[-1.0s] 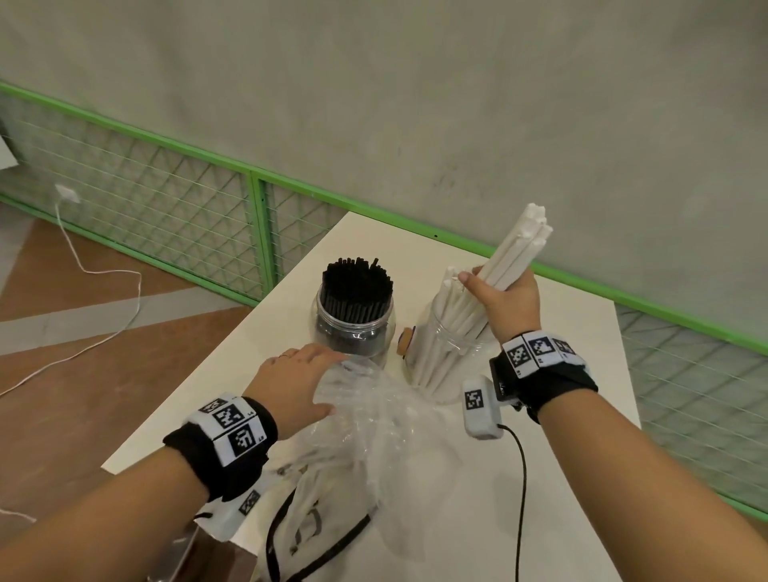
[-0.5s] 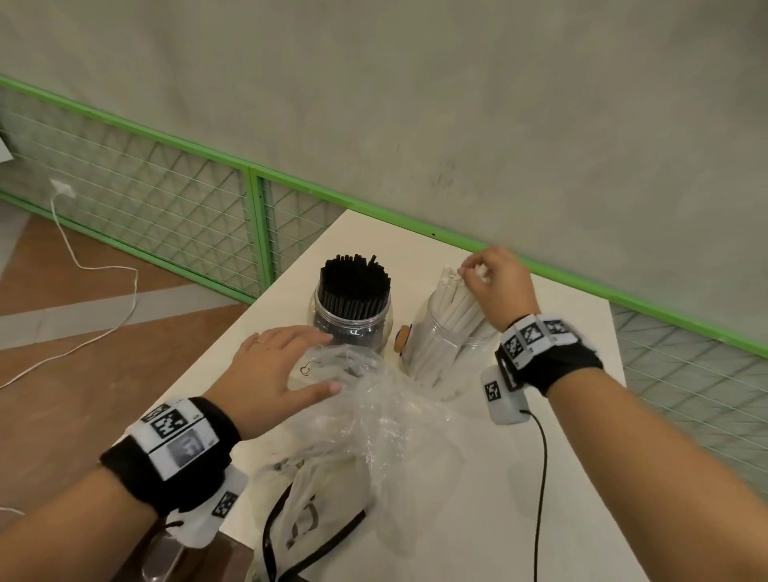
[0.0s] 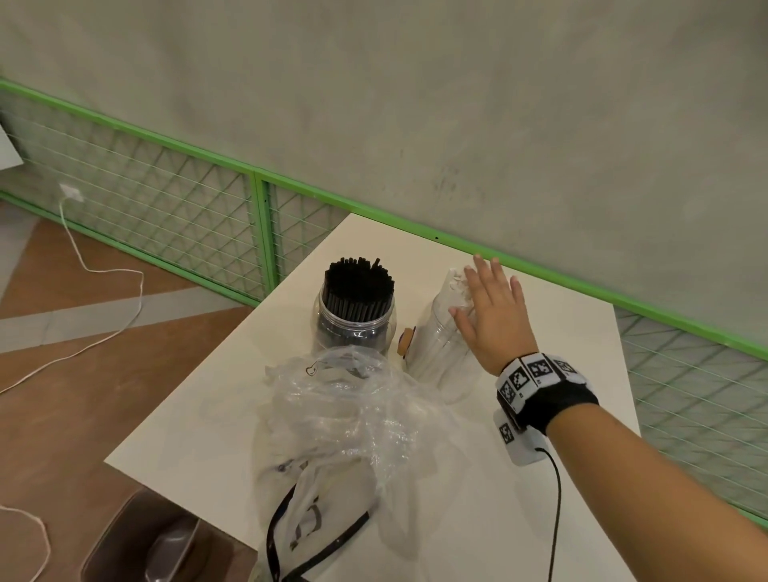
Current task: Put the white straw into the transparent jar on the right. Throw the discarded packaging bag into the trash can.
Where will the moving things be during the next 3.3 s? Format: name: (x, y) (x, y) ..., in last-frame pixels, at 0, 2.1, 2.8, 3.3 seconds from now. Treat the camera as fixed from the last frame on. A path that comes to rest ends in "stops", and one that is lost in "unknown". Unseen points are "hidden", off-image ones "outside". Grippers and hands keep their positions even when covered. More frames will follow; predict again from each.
clear plastic packaging bag: (354, 410) hidden (336, 363) (345, 366)

